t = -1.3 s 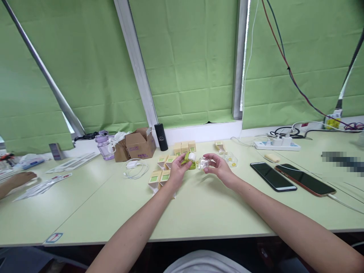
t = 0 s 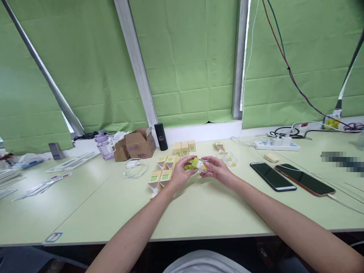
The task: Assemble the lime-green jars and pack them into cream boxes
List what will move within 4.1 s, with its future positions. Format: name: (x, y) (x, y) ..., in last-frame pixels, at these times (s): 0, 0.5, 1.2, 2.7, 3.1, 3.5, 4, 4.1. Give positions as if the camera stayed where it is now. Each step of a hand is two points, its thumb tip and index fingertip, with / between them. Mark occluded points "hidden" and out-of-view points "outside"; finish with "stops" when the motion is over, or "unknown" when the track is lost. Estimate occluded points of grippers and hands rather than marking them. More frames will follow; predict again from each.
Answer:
lime-green lid with white inner pot: (196, 163) (198, 164) (201, 162) (202, 161) (206, 157) (204, 158) (202, 160) (202, 160)
clear jar with yellow label: (202, 167) (203, 168) (202, 169) (203, 166) (207, 162) (208, 161) (204, 164) (203, 165)
right hand: (205, 163)/(202, 161) (204, 167)/(201, 161) (205, 166)/(203, 158) (206, 162)/(204, 157) (211, 156)/(207, 156) (210, 157)/(209, 155) (208, 160)/(208, 153) (206, 161)/(208, 153)

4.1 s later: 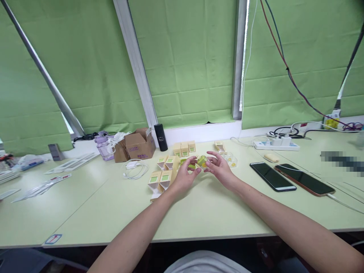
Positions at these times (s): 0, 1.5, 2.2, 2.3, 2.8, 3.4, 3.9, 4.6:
lime-green lid with white inner pot: (201, 161) (200, 171) (202, 176) stops
clear jar with yellow label: (203, 165) (202, 178) (204, 182) stops
cream box with green label: (218, 146) (220, 147) (216, 148) (216, 146) (203, 132) (192, 150) (192, 153) (201, 155)
left hand: (202, 167)/(198, 158) (202, 179)/(202, 169) (206, 183)/(205, 173) (205, 178)/(203, 170) (193, 157)/(192, 154) (191, 151)/(192, 156) (191, 154)/(191, 152) (196, 164)/(191, 152)
right hand: (206, 162)/(207, 153) (225, 147)/(223, 146) (221, 147)/(221, 147) (221, 146)/(221, 144) (209, 145)/(210, 134) (206, 163)/(199, 157) (211, 159)/(207, 160) (211, 159)/(208, 154)

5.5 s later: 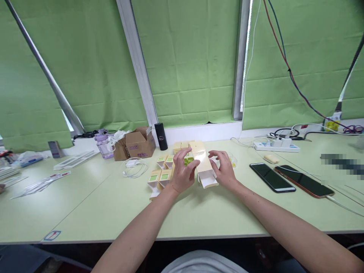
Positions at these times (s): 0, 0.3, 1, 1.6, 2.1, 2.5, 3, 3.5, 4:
cream box with green label: (204, 165) (204, 164) (194, 154) (196, 160) (198, 160) stops
left hand: (192, 167)/(198, 163) (192, 165)/(197, 159) (190, 157)/(184, 147) (192, 156)/(187, 153) (194, 155)/(188, 154) (198, 163)/(195, 154) stops
right hand: (211, 160)/(208, 154) (211, 161)/(208, 154) (209, 162)/(207, 154) (204, 167)/(201, 156) (203, 167)/(201, 157) (206, 163)/(204, 153) stops

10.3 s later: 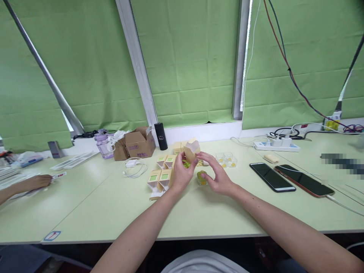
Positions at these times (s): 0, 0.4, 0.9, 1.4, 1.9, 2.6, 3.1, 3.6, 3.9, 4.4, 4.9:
lime-green lid with white inner pot: (201, 176) (202, 175) (209, 169) (210, 168) (209, 169) (209, 169) (209, 169) (210, 153) (204, 154) (203, 156) (200, 160)
clear jar with yellow label: (202, 183) (202, 181) (209, 176) (210, 175) (209, 176) (209, 176) (210, 175) (208, 159) (201, 159) (201, 161) (200, 166)
cream box with green label: (191, 152) (191, 153) (194, 166) (198, 174) (198, 174) (197, 173) (198, 174) (198, 175) stops
left hand: (197, 158)/(189, 154) (192, 160)/(187, 154) (190, 171)/(190, 164) (194, 166)/(191, 158) (194, 164)/(196, 166) (188, 168)/(192, 156) (187, 170)/(192, 158) (188, 170)/(193, 157) stops
right hand: (202, 173)/(197, 157) (202, 179)/(199, 172) (211, 174)/(210, 169) (212, 173)/(210, 169) (211, 173)/(210, 169) (211, 174)/(210, 169) (212, 174)/(209, 169) (210, 156)/(211, 151) (206, 158)/(205, 151) (206, 160)/(203, 153) (204, 164)/(200, 159)

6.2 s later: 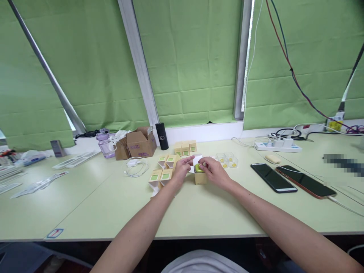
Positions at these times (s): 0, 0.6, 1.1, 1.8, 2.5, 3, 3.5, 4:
left hand: (190, 170)/(196, 157) (190, 170)/(196, 157) (190, 170)/(196, 157) (190, 167)/(195, 158) (198, 168)/(196, 157) stops
right hand: (201, 165)/(200, 167) (201, 168)/(198, 170) (201, 168)/(198, 171) (209, 163)/(206, 159) (208, 167)/(207, 160) (208, 168)/(207, 160) (201, 166)/(204, 162) (202, 166)/(203, 162)

